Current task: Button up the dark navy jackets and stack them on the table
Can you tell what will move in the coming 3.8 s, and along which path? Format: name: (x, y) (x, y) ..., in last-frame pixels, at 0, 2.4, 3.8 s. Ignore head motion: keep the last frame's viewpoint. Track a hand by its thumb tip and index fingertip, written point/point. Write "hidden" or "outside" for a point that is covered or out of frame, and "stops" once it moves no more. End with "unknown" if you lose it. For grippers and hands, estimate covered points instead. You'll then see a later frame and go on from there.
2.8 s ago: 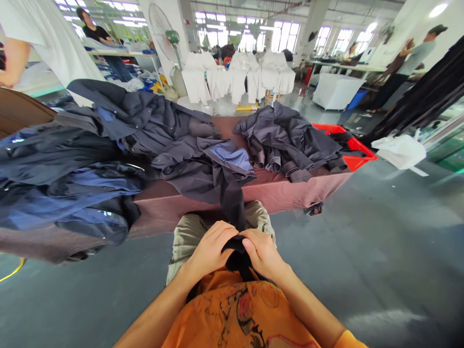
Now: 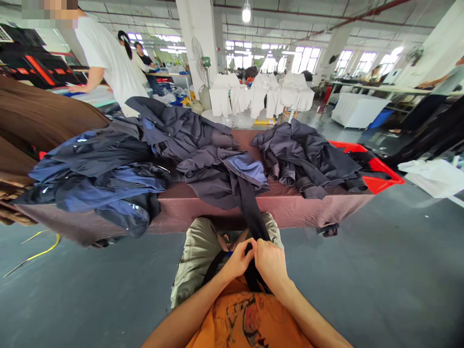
right hand: (254, 239)/(257, 249) (216, 147)/(215, 154) unknown

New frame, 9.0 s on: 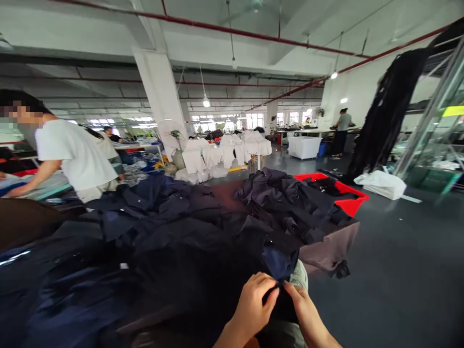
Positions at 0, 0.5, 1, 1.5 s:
dark navy jacket with blue panel: (188, 271) (199, 242) (195, 244) (199, 244)
left hand: (276, 285)/(281, 285) (274, 286)/(272, 281) (269, 286)/(269, 287) (265, 287)/(266, 292)

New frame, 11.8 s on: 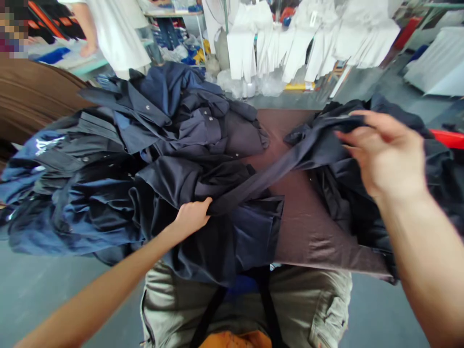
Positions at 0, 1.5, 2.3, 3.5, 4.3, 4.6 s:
dark navy jacket with blue panel: (207, 208) (184, 172) (199, 169) (190, 168) (193, 169) (190, 166)
left hand: (211, 212)/(214, 204) (209, 271)/(224, 258) (181, 115)/(180, 124) (283, 205)/(285, 197) (285, 195)/(280, 199) (299, 188)/(294, 189)
right hand: (355, 130)/(359, 114) (305, 218)/(300, 218) (219, 240)/(223, 209) (304, 208)/(301, 204) (283, 248)/(277, 239) (280, 230)/(277, 217)

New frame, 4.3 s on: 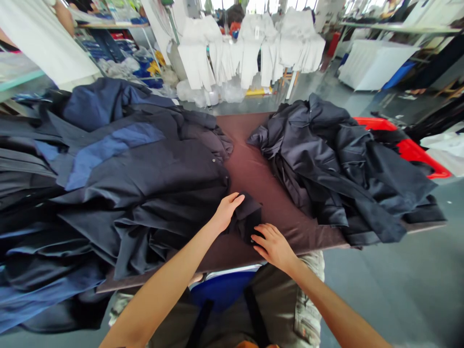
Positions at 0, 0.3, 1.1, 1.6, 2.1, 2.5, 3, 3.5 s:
left hand: (246, 197)/(244, 201) (253, 187)/(251, 189) (265, 221)/(270, 220) (258, 211)/(258, 212) (261, 246)/(273, 237) (264, 240)/(275, 232) (269, 232)/(266, 230) (271, 219)/(267, 211)
right hand: (256, 248)/(250, 240) (252, 231)/(247, 219) (277, 227)/(272, 226) (274, 266)/(265, 262) (276, 251)/(270, 250) (280, 251)/(274, 248) (282, 254)/(276, 254) (279, 242)/(273, 242)

